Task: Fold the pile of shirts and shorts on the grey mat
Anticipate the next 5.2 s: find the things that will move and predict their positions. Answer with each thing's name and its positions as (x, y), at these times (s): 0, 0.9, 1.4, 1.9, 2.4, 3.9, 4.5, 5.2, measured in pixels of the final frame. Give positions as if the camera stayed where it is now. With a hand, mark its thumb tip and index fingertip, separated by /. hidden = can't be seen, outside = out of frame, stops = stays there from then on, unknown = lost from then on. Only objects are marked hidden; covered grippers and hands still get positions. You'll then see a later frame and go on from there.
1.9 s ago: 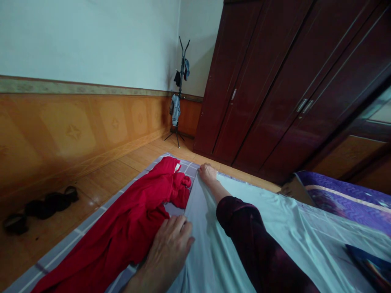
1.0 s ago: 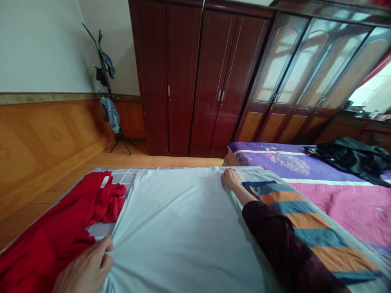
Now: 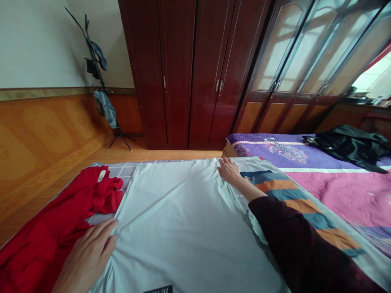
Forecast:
pale blue-grey T-shirt: (180, 240) (185, 231) (190, 234) (189, 237) (189, 247) (186, 249) (178, 243) (180, 238)
left hand: (117, 235)/(121, 222) (170, 173)/(166, 164) (184, 182)/(180, 172) (220, 260)/(220, 228) outside/(250, 278) unknown
right hand: (218, 170)/(219, 165) (225, 252)/(217, 224) (230, 236)/(228, 214) (302, 255)/(300, 246) (321, 266)/(326, 280) outside/(270, 289) outside outside

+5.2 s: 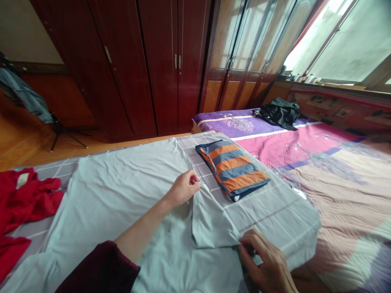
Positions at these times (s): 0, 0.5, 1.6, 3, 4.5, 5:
pale blue-grey T-shirt: (128, 212) (125, 211) (126, 210) (125, 209) (146, 212) (149, 208)
left hand: (200, 185)/(198, 185) (208, 191)/(205, 192) (201, 191)/(198, 179) (200, 184)/(195, 185) (234, 250)/(223, 260) unknown
right hand: (240, 243)/(240, 247) (237, 240)/(235, 241) (237, 241)/(233, 235) (230, 255)/(229, 263) (201, 177)/(204, 183) (198, 179)/(199, 179)

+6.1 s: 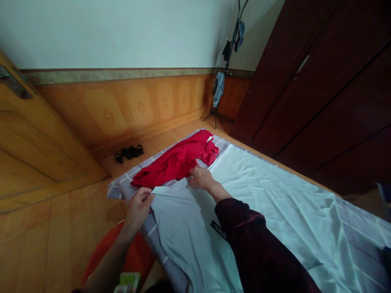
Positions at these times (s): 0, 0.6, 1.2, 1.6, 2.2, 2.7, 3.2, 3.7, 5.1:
pale blue-grey T-shirt: (266, 208) (268, 210) (265, 207) (265, 233) (260, 231) (266, 219) (264, 214) (262, 215) (254, 212)
left hand: (155, 194)/(152, 195) (154, 194)/(150, 196) (167, 198)/(166, 195) (197, 248)/(204, 235) (167, 249)/(174, 247) (166, 245)/(179, 241) (198, 200)/(209, 192) (207, 181)/(208, 181) (237, 160)/(233, 153)
right hand: (191, 180)/(189, 176) (180, 183)/(184, 182) (192, 177)/(188, 177) (237, 201)/(231, 197) outside (217, 197)/(216, 194) (216, 195)/(215, 196) (217, 198)/(214, 197) (240, 188)/(244, 184)

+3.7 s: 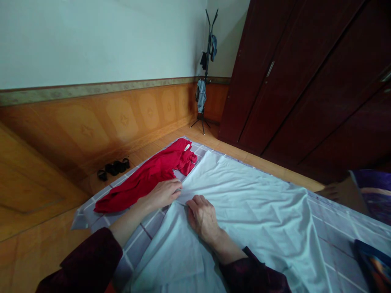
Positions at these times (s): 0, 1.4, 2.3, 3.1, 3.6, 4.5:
pale blue-grey T-shirt: (235, 224) (236, 218) (231, 214) (231, 214) (230, 213) (228, 216)
left hand: (180, 193)/(182, 193) (215, 165)/(212, 158) stops
right hand: (191, 210)/(188, 210) (213, 197)/(217, 192) (300, 193)/(303, 195) (314, 197)/(312, 201) (310, 197)/(307, 200) (247, 191)/(257, 178)

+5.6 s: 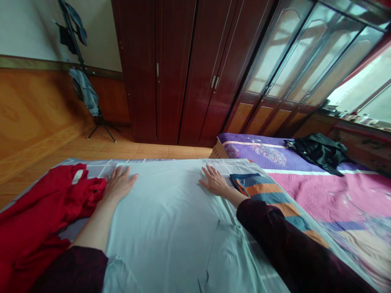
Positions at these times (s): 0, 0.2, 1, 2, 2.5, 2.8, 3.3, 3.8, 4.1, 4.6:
pale blue-grey T-shirt: (168, 228) (168, 230) (173, 247) (176, 243) (176, 243) (176, 245) (174, 241) (185, 275) (182, 278) (180, 287)
left hand: (136, 174)/(128, 168) (135, 175)/(129, 168) (215, 270)/(212, 269) (207, 287)/outside outside outside (213, 281)/(214, 274) outside unknown
right hand: (202, 181)/(203, 170) (211, 187)/(210, 177) (246, 227)/(234, 227) (240, 237)/(240, 238) (238, 235)/(242, 236) (238, 235)/(238, 230) (230, 249)/(226, 220) outside outside outside

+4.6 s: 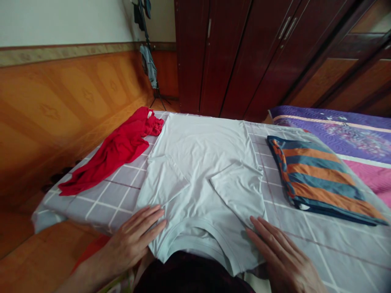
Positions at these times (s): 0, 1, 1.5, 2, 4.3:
pale blue-grey T-shirt: (203, 171) (207, 167) (210, 165) (205, 158) (209, 152)

